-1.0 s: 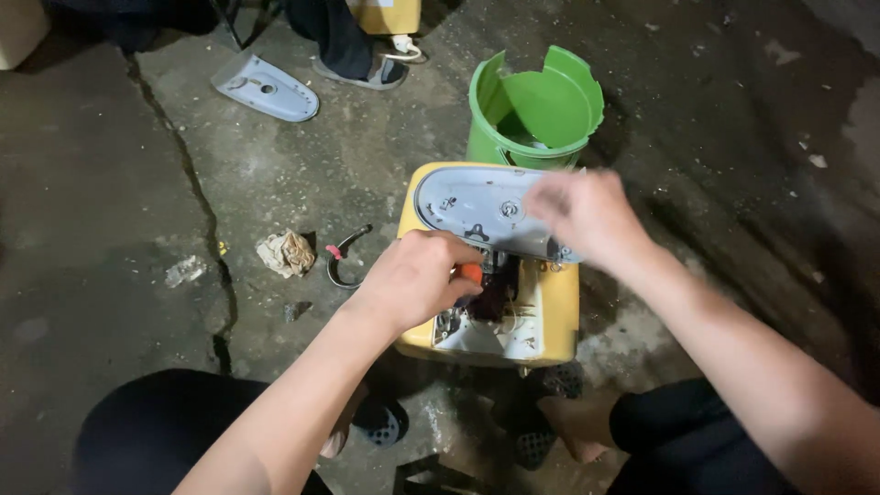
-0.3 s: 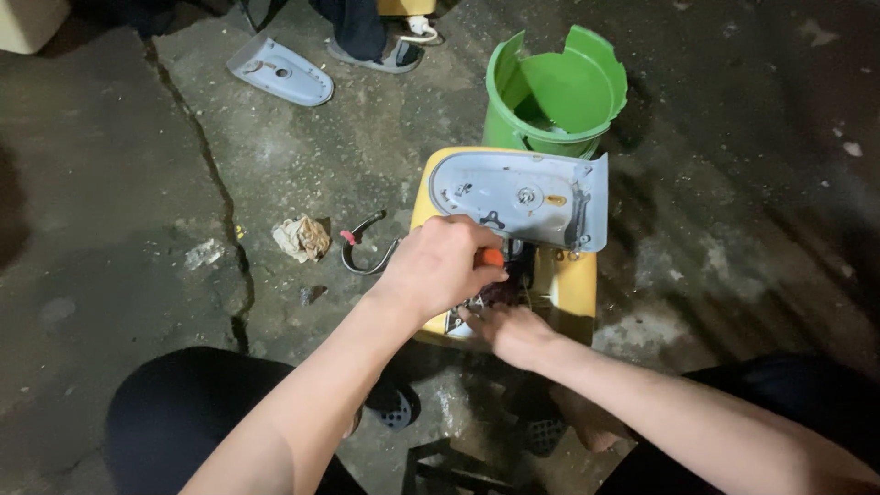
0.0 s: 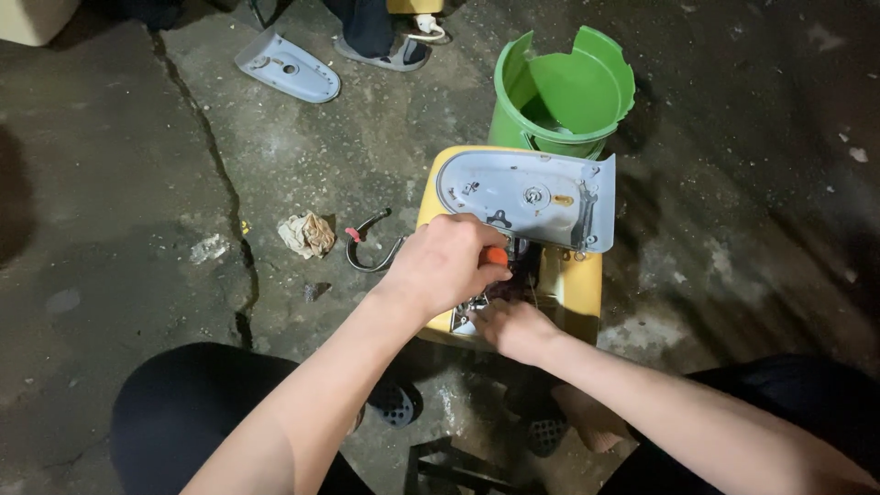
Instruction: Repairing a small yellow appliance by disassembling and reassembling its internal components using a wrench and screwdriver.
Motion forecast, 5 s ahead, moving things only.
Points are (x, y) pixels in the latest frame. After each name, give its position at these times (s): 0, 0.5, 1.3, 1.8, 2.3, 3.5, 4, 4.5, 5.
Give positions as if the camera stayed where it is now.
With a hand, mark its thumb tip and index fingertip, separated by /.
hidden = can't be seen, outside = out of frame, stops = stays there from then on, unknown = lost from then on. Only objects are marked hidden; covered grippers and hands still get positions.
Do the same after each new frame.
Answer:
left hand: (500, 275)/(503, 256) (503, 274)/(503, 257) (501, 282)/(499, 265) (500, 287)/(500, 273) (499, 288)/(500, 272) (495, 273)/(515, 256) (488, 278)/(492, 272) (488, 281)/(494, 277) (500, 283)/(515, 273)
right hand: (489, 327)/(477, 320) (494, 306)/(484, 307) (489, 312)/(486, 310) (484, 321)/(489, 327) (480, 317)/(479, 316) (489, 319)/(478, 320) (475, 306)/(482, 305) (477, 329)/(489, 323) (483, 321)/(478, 326)

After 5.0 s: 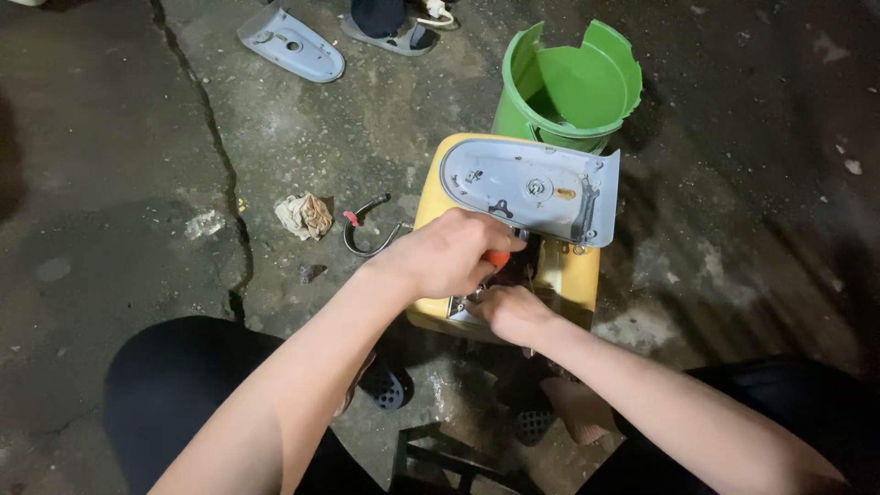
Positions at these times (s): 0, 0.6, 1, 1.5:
left hand: (501, 270)/(517, 260) (511, 269)/(524, 247) (500, 262)/(514, 239) (496, 266)/(496, 252)

